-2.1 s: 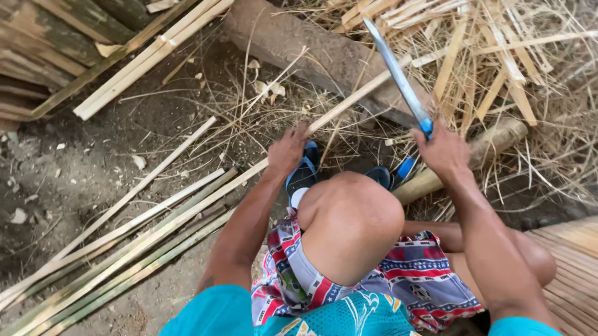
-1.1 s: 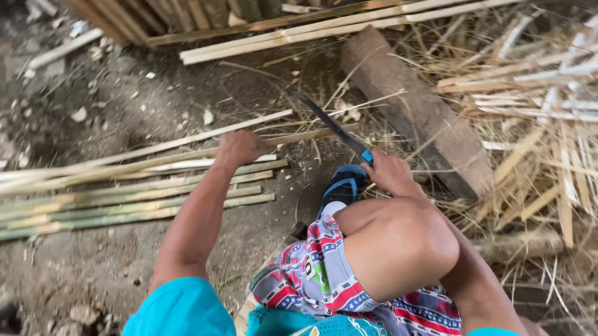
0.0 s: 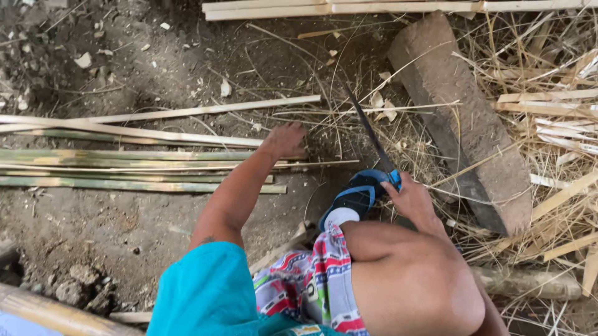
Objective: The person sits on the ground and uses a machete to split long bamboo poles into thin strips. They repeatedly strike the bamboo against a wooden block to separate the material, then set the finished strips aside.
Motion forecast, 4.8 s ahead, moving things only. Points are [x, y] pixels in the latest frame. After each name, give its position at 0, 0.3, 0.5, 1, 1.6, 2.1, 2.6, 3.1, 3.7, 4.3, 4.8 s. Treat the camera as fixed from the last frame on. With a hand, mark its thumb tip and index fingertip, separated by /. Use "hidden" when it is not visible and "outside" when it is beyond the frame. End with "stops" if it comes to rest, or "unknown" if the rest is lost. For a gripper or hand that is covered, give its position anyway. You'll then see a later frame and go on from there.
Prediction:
machete with blue handle: [372, 135] [434, 122] [462, 128] [477, 124] [468, 121] [468, 114] [573, 134] [570, 180] [530, 201] [534, 163] [490, 114]
bunch of bamboo shavings: [350, 114] [350, 114] [350, 114] [369, 71] [390, 100] [420, 119] [450, 57] [464, 154] [563, 102] hidden hidden
left hand: [302, 151]/[302, 130] [331, 117]/[354, 74] [336, 126]/[352, 79] [365, 97]/[371, 93] [410, 118]/[407, 131] [428, 139]/[427, 144] [469, 76]/[466, 87] [458, 169]/[452, 169] outside [523, 181]/[529, 184] [476, 131]/[489, 123]
right hand: [384, 183]/[400, 180] [420, 174]/[434, 181] [437, 176]/[449, 185] [437, 161]/[444, 163] [433, 157]/[441, 159] [422, 158]/[422, 158] [487, 173]/[497, 170] [509, 232]/[524, 229] [491, 237]/[493, 240] [486, 212]/[487, 216] [462, 161]/[474, 155]

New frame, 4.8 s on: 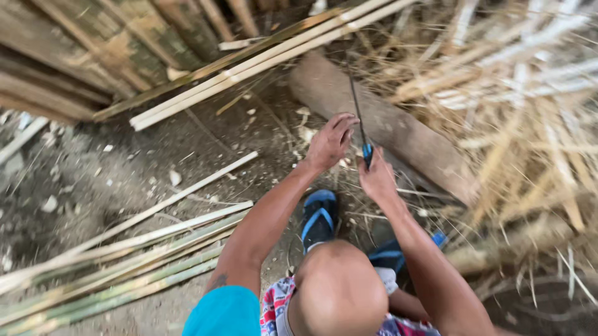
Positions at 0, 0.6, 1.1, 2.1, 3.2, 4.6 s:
machete with blue handle: [359, 112] [305, 79] [297, 80] [410, 120] [414, 146] [406, 141]
long pale bamboo strip: [271, 53] [271, 53] [289, 26] [365, 149] [373, 173] [375, 166]
left hand: [350, 133]/[356, 122] [261, 85]/[258, 64] [243, 64]/[242, 55] [332, 157]/[323, 165] [350, 179]/[346, 185] [339, 184]/[333, 194]
right hand: [360, 160]/[370, 148] [319, 122]/[328, 116] [318, 124]/[327, 121] [391, 177]/[396, 182] [420, 206]/[433, 192] [413, 197]/[429, 199]

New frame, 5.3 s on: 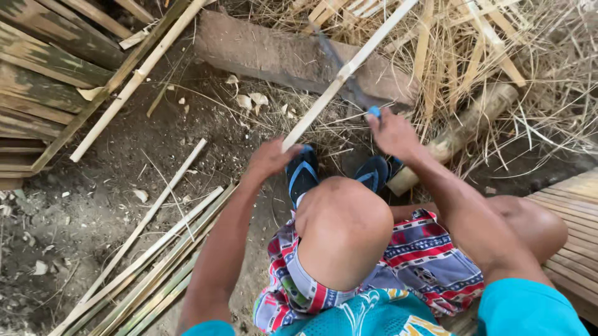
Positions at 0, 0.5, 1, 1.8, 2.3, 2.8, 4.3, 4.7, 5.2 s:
machete with blue handle: [348, 77] [344, 63] [330, 74] [368, 53] [363, 56] [334, 70] [324, 84] [371, 50] [367, 55]
long pale bamboo strip: [318, 107] [303, 110] [294, 117] [284, 126] [284, 122] [283, 135] [280, 136] [289, 141] [283, 148]
left hand: [299, 144]/[289, 146] [296, 136]/[278, 133] [291, 137]/[274, 136] [275, 153]/[271, 147] [302, 123]/[282, 99] [289, 142]/[277, 140] [305, 128]/[288, 121] [298, 145]/[277, 118] [295, 145]/[280, 143]
right hand: [368, 115]/[382, 115] [369, 104]/[384, 107] [362, 113]/[380, 115] [395, 99]/[412, 101] [383, 104]/[397, 93] [361, 111]/[379, 109] [362, 117]/[380, 111] [393, 95]/[410, 100] [389, 99]/[401, 99]

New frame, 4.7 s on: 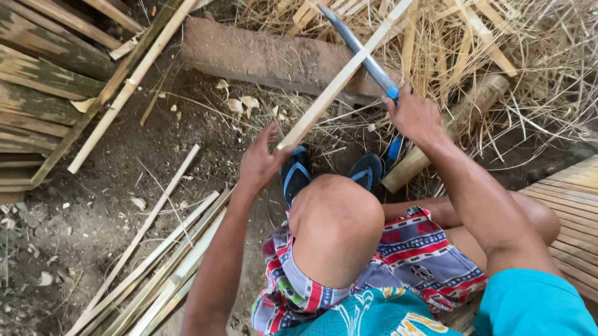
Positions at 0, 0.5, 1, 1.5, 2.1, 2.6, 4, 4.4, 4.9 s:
machete with blue handle: [363, 56] [358, 61] [340, 70] [375, 51] [381, 42] [373, 54] [390, 46] [345, 59] [351, 68]
long pale bamboo strip: [285, 147] [280, 154] [278, 156] [274, 155] [265, 172] [288, 146] [274, 162] [281, 152] [278, 162]
left hand: [294, 152]/[272, 125] [291, 152]/[276, 150] [284, 155]/[273, 153] [294, 161]/[270, 134] [278, 181]/[258, 168] [319, 131]/[303, 119] [289, 166]/[270, 142] [307, 134]/[295, 124] [288, 154]/[276, 150]
right hand: [386, 99]/[402, 103] [382, 104]/[394, 103] [366, 109]/[383, 108] [395, 93]/[411, 95] [401, 84]/[419, 91] [391, 96]/[409, 97] [408, 85]/[426, 89] [371, 107]/[386, 109] [377, 102]/[394, 104]

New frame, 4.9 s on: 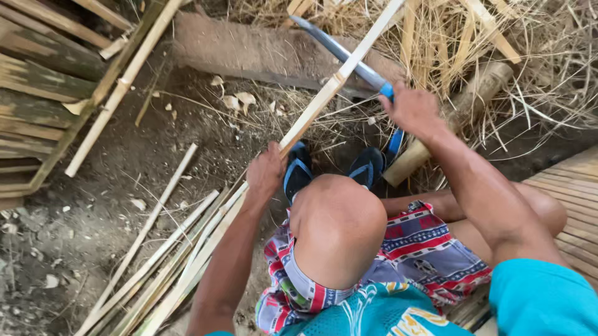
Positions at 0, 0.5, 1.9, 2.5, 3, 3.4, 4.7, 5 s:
machete with blue handle: [348, 60] [351, 57] [380, 37] [361, 46] [357, 44] [378, 43] [380, 36] [376, 39]
long pale bamboo strip: [276, 159] [265, 165] [279, 156] [279, 155] [274, 160] [269, 171] [281, 152] [286, 147]
left hand: [285, 150]/[273, 146] [283, 168]/[257, 142] [310, 152]/[288, 121] [287, 143]/[281, 138] [278, 151]/[273, 150] [282, 180]/[262, 162] [325, 133]/[305, 101] [318, 128]/[304, 122]
right hand: [374, 95]/[393, 95] [382, 95]/[402, 90] [399, 78]/[421, 70] [387, 80]/[406, 86] [375, 92]/[393, 95] [403, 79]/[421, 82] [398, 77]/[417, 78] [385, 83]/[403, 84]

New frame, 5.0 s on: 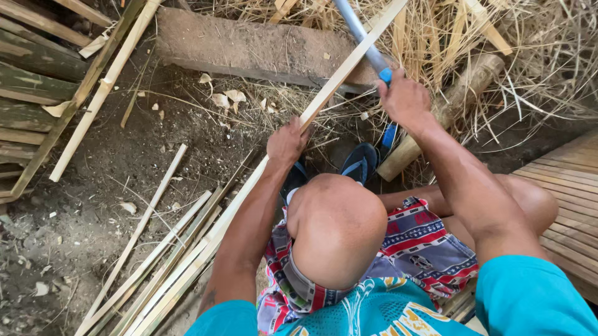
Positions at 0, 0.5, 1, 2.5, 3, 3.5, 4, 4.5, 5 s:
machete with blue handle: [364, 39] [310, 95] [384, 33] [312, 58] [316, 59] [323, 62] [342, 43] [310, 60] [322, 60]
long pale bamboo strip: [278, 151] [268, 154] [268, 164] [265, 183] stops
thin pale bamboo sliver: hidden hidden hidden [234, 178] [232, 165] [253, 146] [243, 147] [250, 147] [254, 133]
left hand: [310, 130]/[296, 124] [280, 149]/[267, 146] [276, 152]/[266, 152] [257, 120]/[256, 99] [260, 105]/[260, 104] [253, 151]/[237, 140] [277, 97]/[267, 96] [265, 123]/[262, 124] [260, 142]/[243, 127]
right hand: [374, 83]/[393, 83] [360, 117]/[378, 104] [400, 64]/[421, 67] [338, 109]/[338, 100] [341, 112]/[344, 124] [345, 112]/[342, 125] [348, 104]/[343, 110] [337, 114]/[339, 128] [344, 114]/[341, 127]

